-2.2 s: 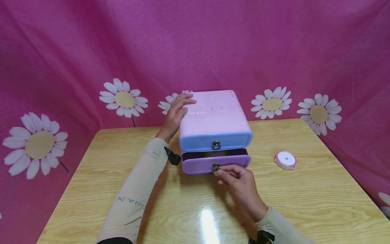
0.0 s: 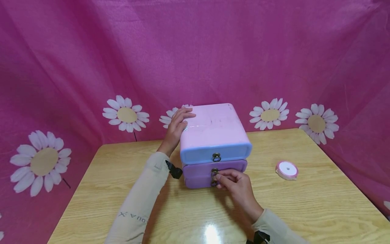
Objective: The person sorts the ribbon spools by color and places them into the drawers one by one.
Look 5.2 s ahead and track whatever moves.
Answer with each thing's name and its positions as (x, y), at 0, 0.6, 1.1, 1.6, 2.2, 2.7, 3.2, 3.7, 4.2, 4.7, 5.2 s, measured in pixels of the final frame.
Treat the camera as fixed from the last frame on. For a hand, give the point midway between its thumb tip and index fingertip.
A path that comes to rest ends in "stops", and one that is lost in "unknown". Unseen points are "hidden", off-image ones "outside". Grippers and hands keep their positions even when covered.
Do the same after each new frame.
right hand: (219, 173) (219, 171) (219, 172) (219, 173) (219, 174) (222, 177) (222, 180) (220, 182) (219, 182) stops

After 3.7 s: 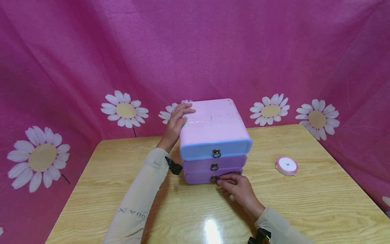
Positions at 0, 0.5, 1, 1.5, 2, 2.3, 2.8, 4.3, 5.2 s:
purple bottom drawer with ring pull: (211, 178) (211, 178) (211, 177) (212, 178) (213, 179) (213, 180) (214, 183) (217, 191) (219, 195)
right hand: (220, 178) (219, 178) (217, 179) (217, 180) (218, 182) (218, 185) (220, 189) (224, 204) (226, 211)

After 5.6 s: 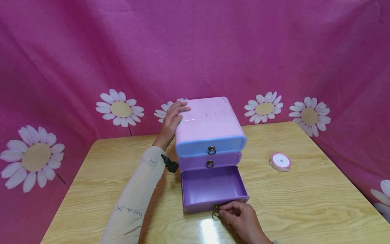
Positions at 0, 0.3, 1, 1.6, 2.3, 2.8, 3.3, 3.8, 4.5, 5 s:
right hand: (221, 208) (221, 209) (222, 210) (229, 209) (250, 205) (258, 194) (270, 175) (280, 161) (278, 156) (278, 156)

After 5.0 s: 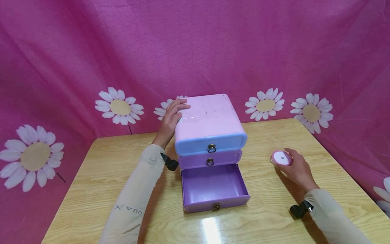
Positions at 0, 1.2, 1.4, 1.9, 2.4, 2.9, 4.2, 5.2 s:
pink ribbon spool: (282, 159) (283, 160) (282, 159) (279, 158) (274, 157) (270, 159) (255, 166) (239, 175)
right hand: (279, 153) (281, 155) (281, 155) (279, 154) (275, 154) (269, 157) (254, 165) (239, 173)

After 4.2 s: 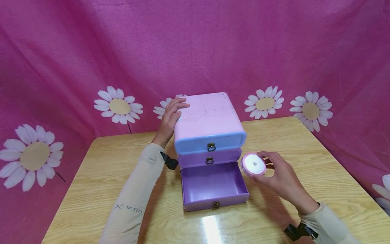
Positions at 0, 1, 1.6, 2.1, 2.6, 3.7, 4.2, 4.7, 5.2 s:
pink ribbon spool: (254, 165) (238, 174) (231, 176) (226, 177) (222, 179) (217, 183) stops
right hand: (253, 163) (239, 171) (231, 175) (226, 177) (223, 178) (219, 182) stops

